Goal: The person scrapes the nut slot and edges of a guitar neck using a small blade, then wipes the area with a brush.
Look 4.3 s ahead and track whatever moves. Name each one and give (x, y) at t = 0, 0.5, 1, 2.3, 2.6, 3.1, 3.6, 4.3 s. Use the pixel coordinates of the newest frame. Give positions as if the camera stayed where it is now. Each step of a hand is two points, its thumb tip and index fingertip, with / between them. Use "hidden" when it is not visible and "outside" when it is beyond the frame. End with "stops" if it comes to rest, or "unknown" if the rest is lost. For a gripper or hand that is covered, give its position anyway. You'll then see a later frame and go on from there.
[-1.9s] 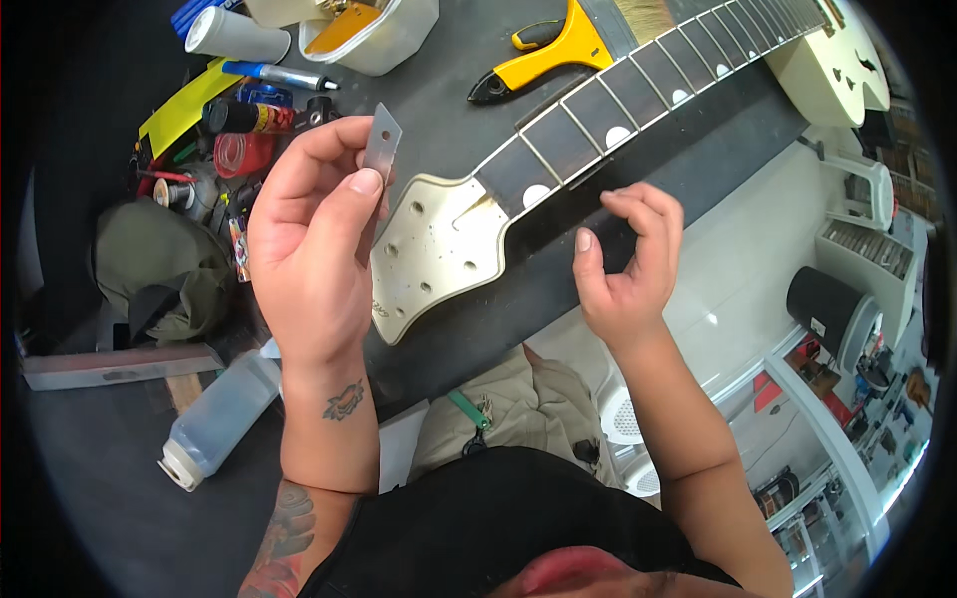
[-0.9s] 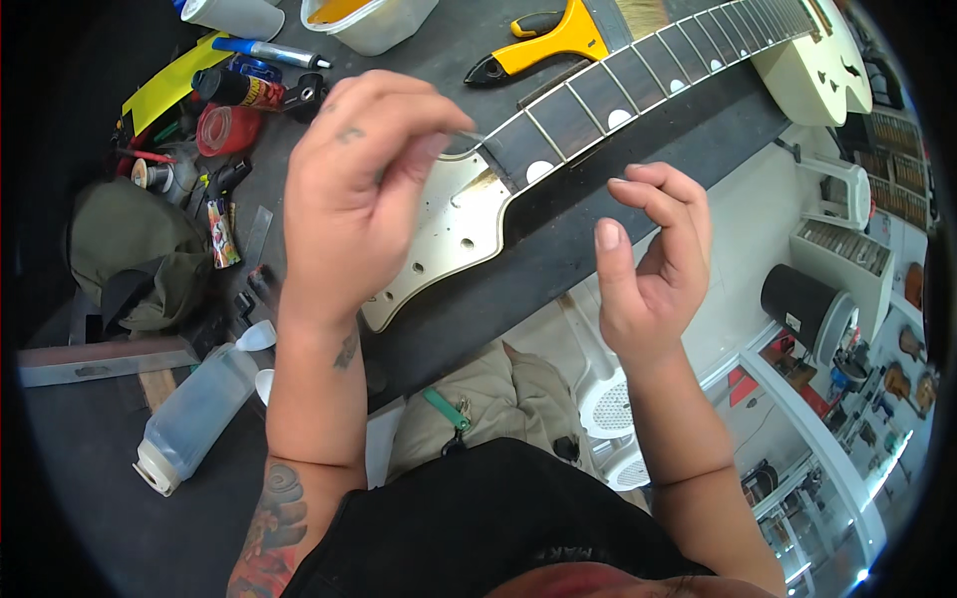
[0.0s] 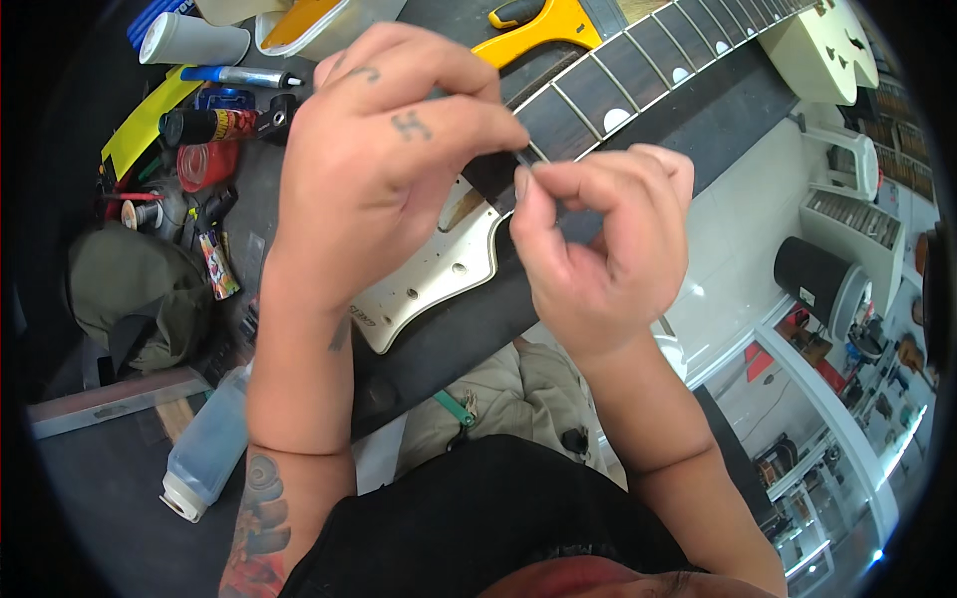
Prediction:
small metal utility blade: (522, 157) (531, 149) (488, 162) (496, 140) (502, 135) (499, 152) (505, 152) hidden
left hand: (462, 155)/(504, 124) (475, 148)/(515, 117) (446, 162)/(475, 127) (441, 146)/(486, 110) (466, 148)/(498, 119) (464, 143)/(488, 110) (458, 138)/(496, 113) (333, 188)/(355, 142)
right hand: (525, 187)/(540, 184) (539, 169)/(558, 168) (507, 185)/(523, 177) (503, 184)/(513, 151) (510, 182)/(517, 147) (546, 199)/(578, 169) (559, 205)/(586, 174) (632, 309)/(640, 301)

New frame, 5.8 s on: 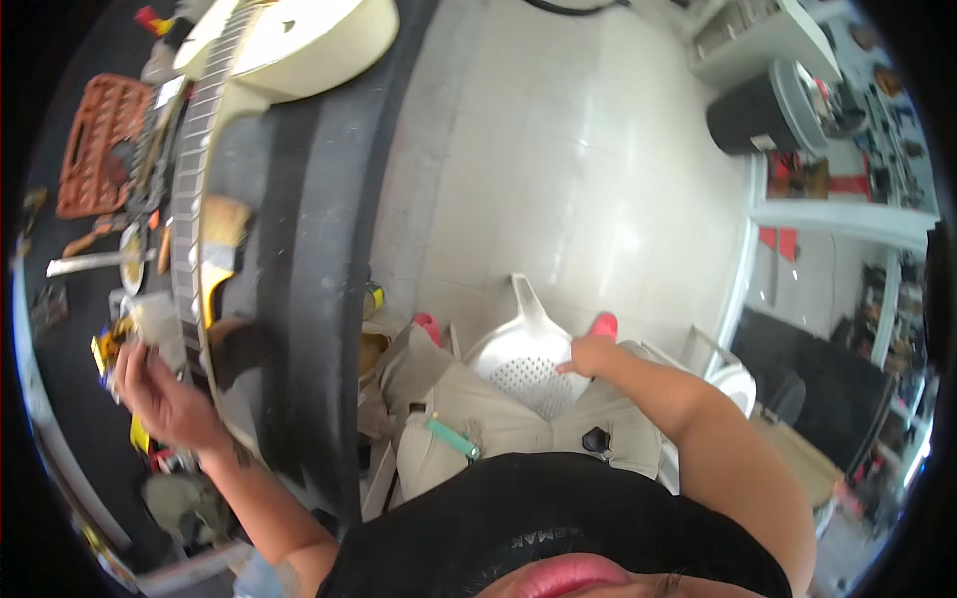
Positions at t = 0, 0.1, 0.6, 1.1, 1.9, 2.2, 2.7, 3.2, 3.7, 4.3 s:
small metal utility blade: hidden hidden (163, 331) (181, 293) hidden hidden hidden hidden hidden (246, 397)
cream Gretsch guitar: (190, 247) (190, 247) (190, 247) (255, 259) (291, 320) (252, 391) stops
yellow-handled paintbrush: (218, 262) (218, 262) (218, 262) (218, 262) (218, 262) (218, 262) (162, 261) (226, 517) (134, 322) (183, 344)
dark wooden neck rest block: (232, 347) (232, 347) (232, 347) (262, 339) (259, 365) (237, 413) stops
left hand: (151, 352)/(145, 339) (145, 363)/(138, 352) (146, 312)/(144, 299) (171, 290)/(174, 283) (86, 362)/(85, 350) (82, 430)/(78, 418) unknown
right hand: (560, 378)/(579, 355) (551, 378)/(565, 363) (448, 266)/(451, 253) (278, 346)/(265, 291) (340, 354)/(306, 278) (315, 298)/(304, 260) (174, 252)/(163, 247) (243, 509)/(222, 484) (63, 321)/(54, 292) (293, 397)/(273, 376)

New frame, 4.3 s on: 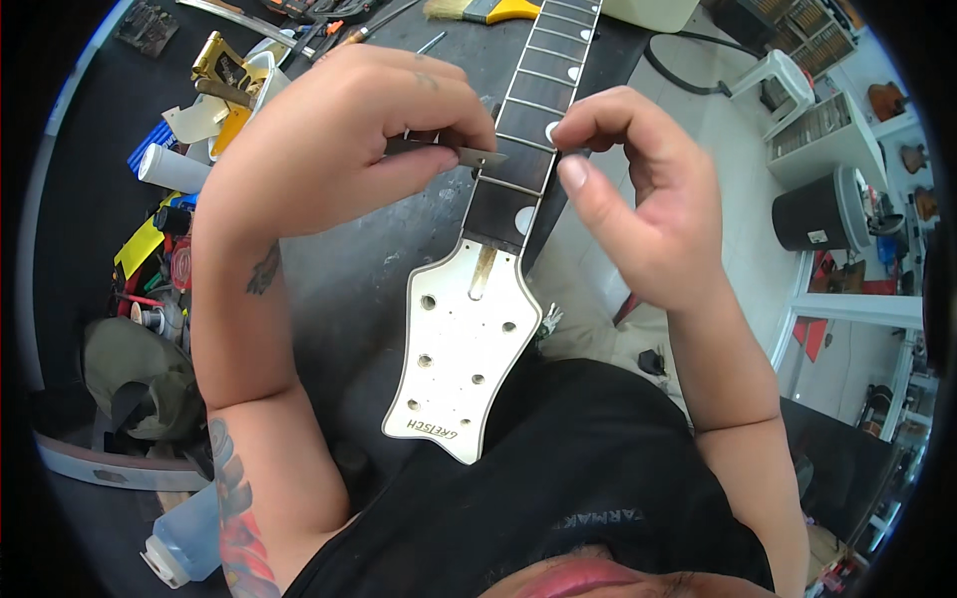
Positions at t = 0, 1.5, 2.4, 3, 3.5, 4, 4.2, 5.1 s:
small metal utility blade: (467, 154) (518, 170) (514, 169) (527, 175) (529, 169) (537, 180) (540, 178) (546, 187)
left hand: (439, 159)/(473, 139) (462, 172)/(477, 168) (467, 177)/(490, 172) (477, 177)/(502, 170) (470, 163)/(501, 156) (473, 185)/(508, 177) (481, 182)/(514, 171) (488, 182)/(518, 169)
right hand: (566, 175)/(561, 133) (557, 186)/(552, 164) (550, 185)/(542, 164) (561, 194)/(554, 170) (562, 189)/(556, 167) (569, 196)/(564, 178) (566, 193)/(563, 177) (574, 203)/(572, 182)

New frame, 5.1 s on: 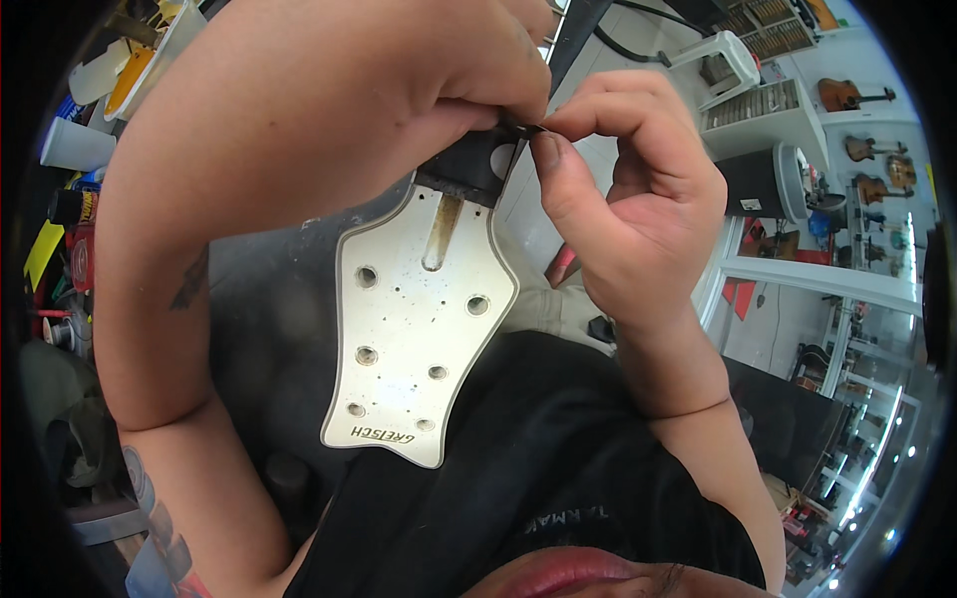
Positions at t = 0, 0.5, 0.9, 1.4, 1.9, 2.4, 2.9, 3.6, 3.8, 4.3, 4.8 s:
small metal utility blade: (520, 127) (509, 135) (527, 121) (521, 120) (519, 135) (529, 117) (517, 144) (508, 120) (508, 119) (475, 118) (464, 116)
left hand: (447, 115)/(490, 101) (429, 120)/(474, 102) (435, 117)/(480, 99) (446, 110)/(485, 94) (435, 120)/(477, 102) (446, 135)/(485, 115) (446, 143)/(488, 118) (426, 110)/(481, 87) (415, 120)/(478, 103) (397, 113)/(462, 88) (386, 124)/(457, 94)
right hand: (549, 151)/(552, 124) (539, 159)/(547, 141) (552, 146)/(558, 127) (546, 143)/(553, 123) (532, 172)/(541, 152) (556, 173)/(568, 126) (540, 161)/(542, 139) (540, 140)/(540, 124) (543, 147)/(543, 127) (529, 143)/(529, 115) (518, 142)/(518, 122)

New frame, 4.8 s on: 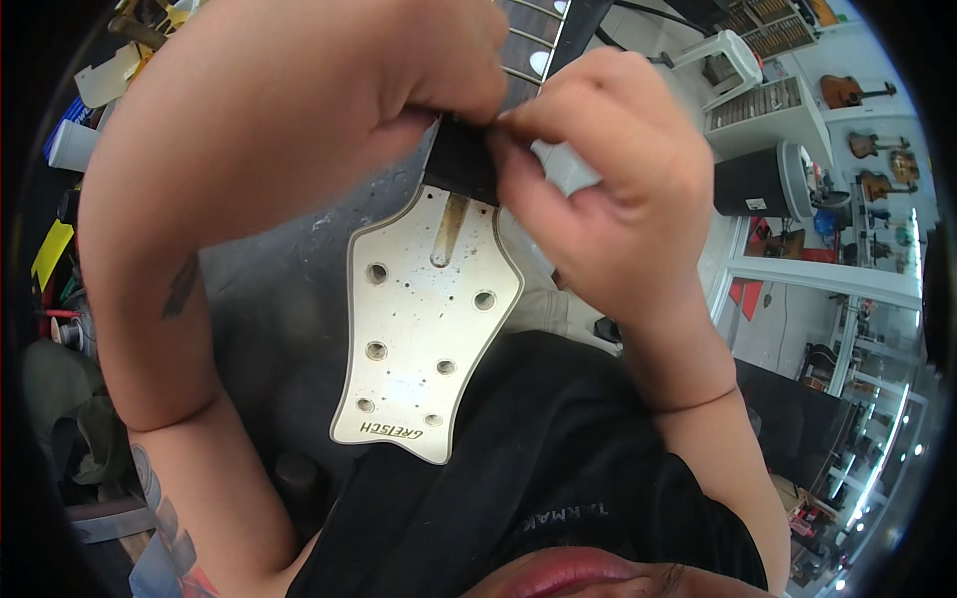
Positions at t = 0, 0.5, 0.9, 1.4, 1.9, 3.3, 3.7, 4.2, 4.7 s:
small metal utility blade: (471, 123) (461, 111) (470, 116) (451, 109) hidden hidden hidden (460, 57) (479, 65)
left hand: (400, 130)/(464, 102) (405, 115)/(455, 89) (393, 128)/(439, 105) (392, 127)/(435, 104) (353, 145)/(403, 127) outside outside (422, 53)/(458, 43) (421, 68)/(462, 44)
right hand: (522, 146)/(521, 127) (521, 132)/(525, 122) (514, 138)/(515, 129) (507, 127)/(511, 118) (482, 174)/(486, 158) (478, 474)/(468, 457) (466, 398)/(447, 378) (550, 110)/(559, 84) (522, 86)/(531, 73)

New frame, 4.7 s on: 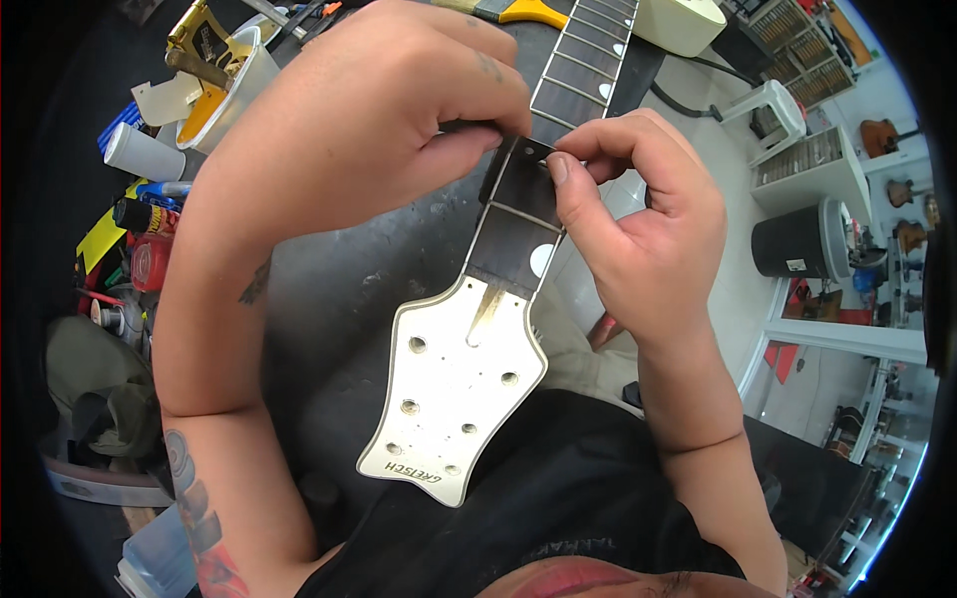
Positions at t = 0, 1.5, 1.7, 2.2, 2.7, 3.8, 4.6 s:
small metal utility blade: (523, 147) (540, 168) (559, 163) (557, 162) (566, 166) (577, 171) (589, 174)
left hand: (467, 146)/(506, 126) (498, 177)/(526, 152) (510, 163)/(535, 134) (518, 175)/(550, 144) (517, 167)/(549, 139) (500, 168)/(566, 148) (542, 191)/(573, 158)
right hand: (564, 168)/(573, 158) (580, 186)/(578, 170) (595, 178)/(589, 161) (588, 173)/(582, 158) (596, 181)/(592, 163) (601, 189)/(599, 168) (606, 187)/(605, 171)

